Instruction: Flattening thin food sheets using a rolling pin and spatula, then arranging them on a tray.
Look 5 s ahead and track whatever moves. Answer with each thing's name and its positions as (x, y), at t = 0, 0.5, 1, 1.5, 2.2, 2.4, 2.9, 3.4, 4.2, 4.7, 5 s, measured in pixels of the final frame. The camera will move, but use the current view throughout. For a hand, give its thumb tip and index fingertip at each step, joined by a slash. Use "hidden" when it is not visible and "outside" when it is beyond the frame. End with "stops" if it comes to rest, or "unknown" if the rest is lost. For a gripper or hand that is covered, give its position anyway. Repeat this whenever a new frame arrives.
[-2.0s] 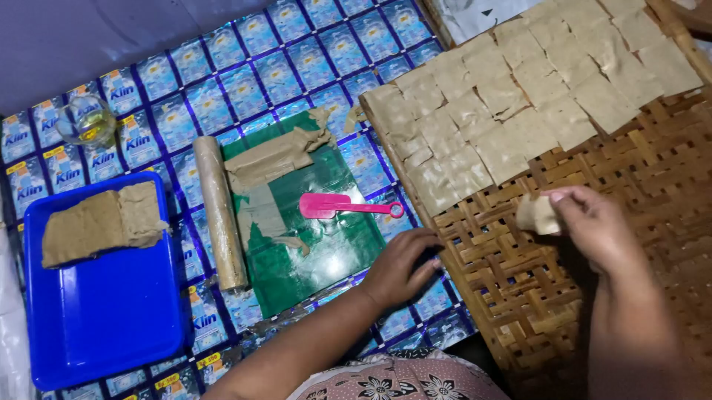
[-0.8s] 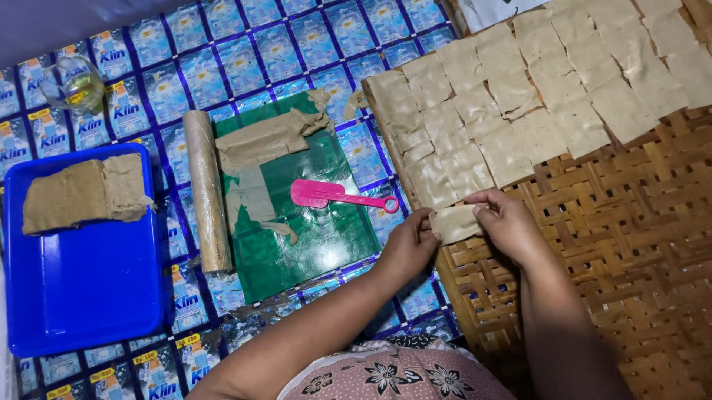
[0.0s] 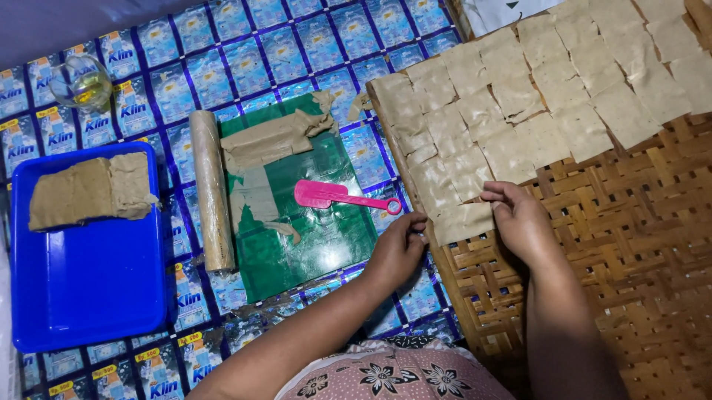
small square dough piece: (463, 222) (463, 222) (463, 221) (470, 219) (471, 228) (471, 227) (477, 223) (450, 229) stops
pink spatula: (342, 197) (342, 197) (342, 197) (342, 197) (342, 197) (342, 197) (342, 197) (330, 199) (331, 228) (277, 169) (340, 119)
left hand: (421, 240)/(422, 217) (413, 234)/(416, 217) (415, 239)/(420, 222) (455, 211)/(461, 199) (482, 207)/(487, 204) (483, 202)/(487, 197) (481, 200)/(492, 195) (365, 217)/(372, 196) (260, 251)/(241, 226) (260, 251)/(235, 225) (245, 238)/(219, 206)
right hand: (498, 205)/(488, 184) (485, 205)/(490, 188) (485, 202)/(491, 201) (501, 215)/(501, 209) (493, 223)/(496, 216) (493, 222)/(500, 214) (507, 216)/(505, 212) (416, 242)/(413, 234) (339, 230)/(331, 215) (278, 176)/(276, 168) (342, 131)/(344, 115)

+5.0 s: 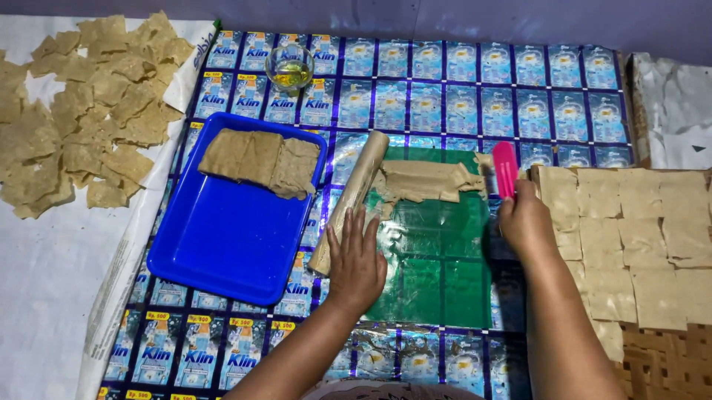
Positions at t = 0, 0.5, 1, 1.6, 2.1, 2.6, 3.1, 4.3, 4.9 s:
pink spatula: (507, 183) (451, 186) (472, 210) (432, 191) (402, 247) (432, 219) (487, 235) (442, 332) (442, 332)
wooden rolling pin: (348, 203) (348, 203) (348, 203) (348, 203) (348, 203) (348, 203) (348, 203) (423, 178) (421, 187)
large ragged dough sheet: (425, 181) (425, 181) (417, 179) (406, 180) (414, 179) (414, 179) (419, 175) (424, 209) (424, 209)
left hand: (380, 255)/(373, 218) (364, 244)/(366, 207) (358, 240)/(366, 211) (372, 248)/(358, 221) (355, 235)/(361, 218) (362, 236)/(380, 200) (406, 207)/(428, 184) (409, 203)/(413, 169) (393, 160)/(386, 166)
right hand: (508, 196)/(515, 182) (444, 200)/(455, 198) (465, 223)/(472, 219) (428, 206)/(435, 183) (408, 269)/(399, 253) (432, 223)/(429, 218) (482, 254)/(490, 241) (467, 156)/(473, 171) (460, 168)/(464, 179)

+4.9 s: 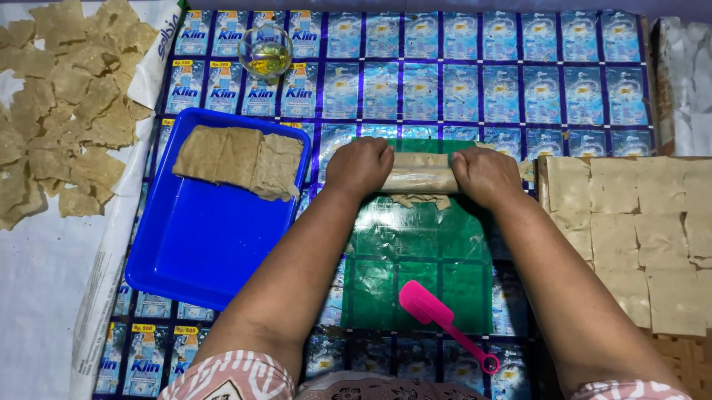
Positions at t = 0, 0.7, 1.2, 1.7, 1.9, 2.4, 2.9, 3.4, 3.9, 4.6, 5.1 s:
wooden rolling pin: (421, 179) (420, 191) (417, 173) (417, 194) (417, 205) (413, 236) (412, 192) (411, 186) (411, 222) (419, 206) (420, 218)
left hand: (391, 148)/(384, 155) (389, 179)/(378, 148) (382, 144)/(373, 102) (389, 182)/(384, 154) (387, 199)/(383, 174) (381, 248)/(380, 216) (385, 167)/(378, 140) (378, 172)/(374, 138) (379, 238)/(380, 207) (393, 195)/(387, 166) (397, 226)/(389, 191)
right hand: (455, 155)/(460, 167) (451, 190)/(466, 159) (448, 146)/(461, 107) (445, 187)/(456, 159) (446, 207)/(459, 175) (447, 259)/(460, 226) (439, 172)/(453, 148) (438, 170)/(448, 139) (448, 238)/(457, 206) (449, 200)/(471, 172) (477, 158)/(477, 150)

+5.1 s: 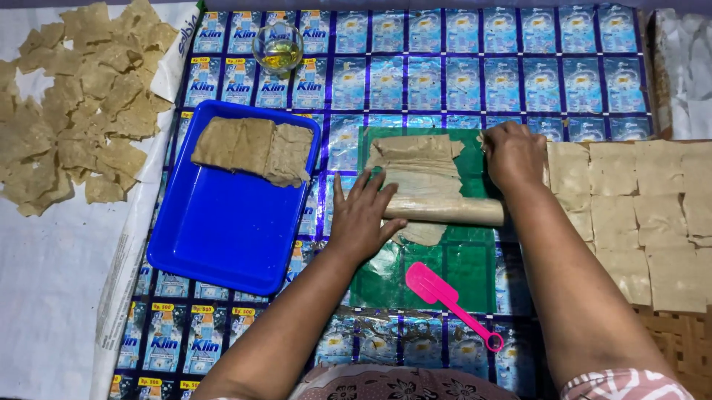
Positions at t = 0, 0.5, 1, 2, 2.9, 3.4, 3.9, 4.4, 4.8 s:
pink spatula: (448, 300) (448, 300) (448, 300) (448, 300) (448, 300) (448, 300) (448, 300) (441, 290) (465, 265)
wooden rolling pin: (426, 209) (383, 180) (411, 216) (408, 232) (412, 175) (411, 216) (409, 246) (347, 182) (350, 182)
small dough scrap: (484, 140) (436, 212) hidden hidden hidden hidden hidden hidden hidden
left hand: (402, 217)/(393, 180) (358, 211)/(343, 183) (379, 232)/(377, 200) (378, 252)/(377, 218) (380, 123)/(360, 87) (384, 212)/(381, 182) (386, 259)/(380, 229) (354, 232)/(332, 202) (354, 238)/(361, 222)
right hand: (486, 144)/(486, 136) (438, 211)/(448, 209) (452, 213)/(459, 196) (448, 246)/(473, 210) (459, 113)/(466, 94) (449, 207)/(459, 176) (462, 268)/(473, 240) (450, 311)/(451, 290) (463, 273)/(472, 277)

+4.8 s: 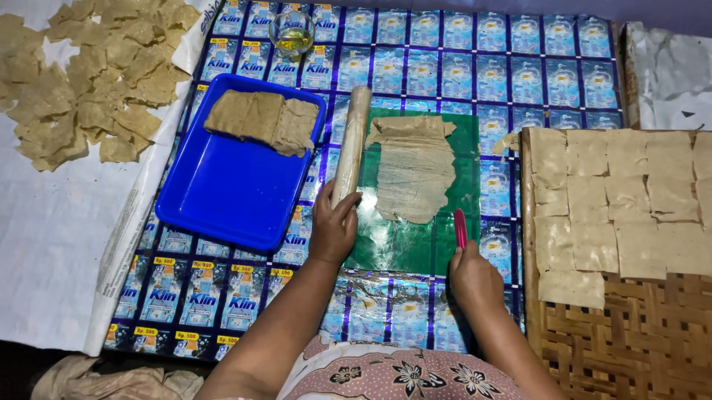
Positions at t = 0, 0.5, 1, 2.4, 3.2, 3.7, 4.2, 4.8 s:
pink spatula: (461, 238) (458, 232) (468, 235) (437, 212) (440, 166) (419, 212) (405, 233) (405, 202)
right hand: (458, 250)/(467, 254) (453, 244)/(462, 251) (463, 244)/(471, 246) (436, 219)/(446, 219) (441, 174)/(449, 174) (419, 223)/(428, 222) (404, 246)/(415, 243) (406, 214)/(417, 213)

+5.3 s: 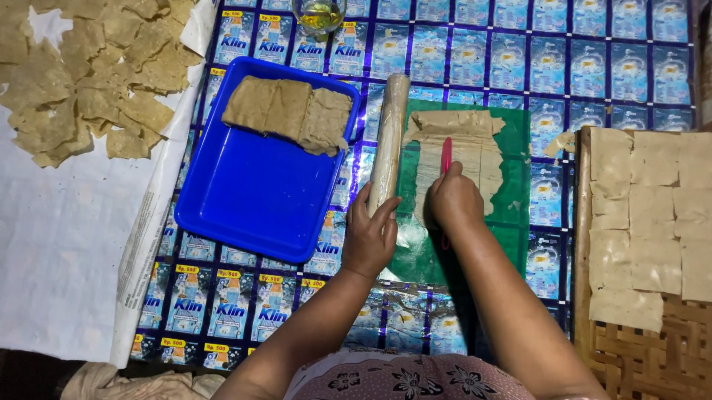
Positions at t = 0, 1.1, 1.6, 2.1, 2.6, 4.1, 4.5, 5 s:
pink spatula: (446, 164) (520, 156) (475, 155) (513, 204) (510, 219) (527, 135) (488, 208) (508, 197)
right hand: (444, 174)/(453, 175) (519, 159)/(521, 159) (470, 162)/(477, 155) (513, 209)/(513, 204) (511, 227)/(508, 218) (530, 145)/(524, 140) (484, 216)/(498, 218) (504, 208)/(520, 209)

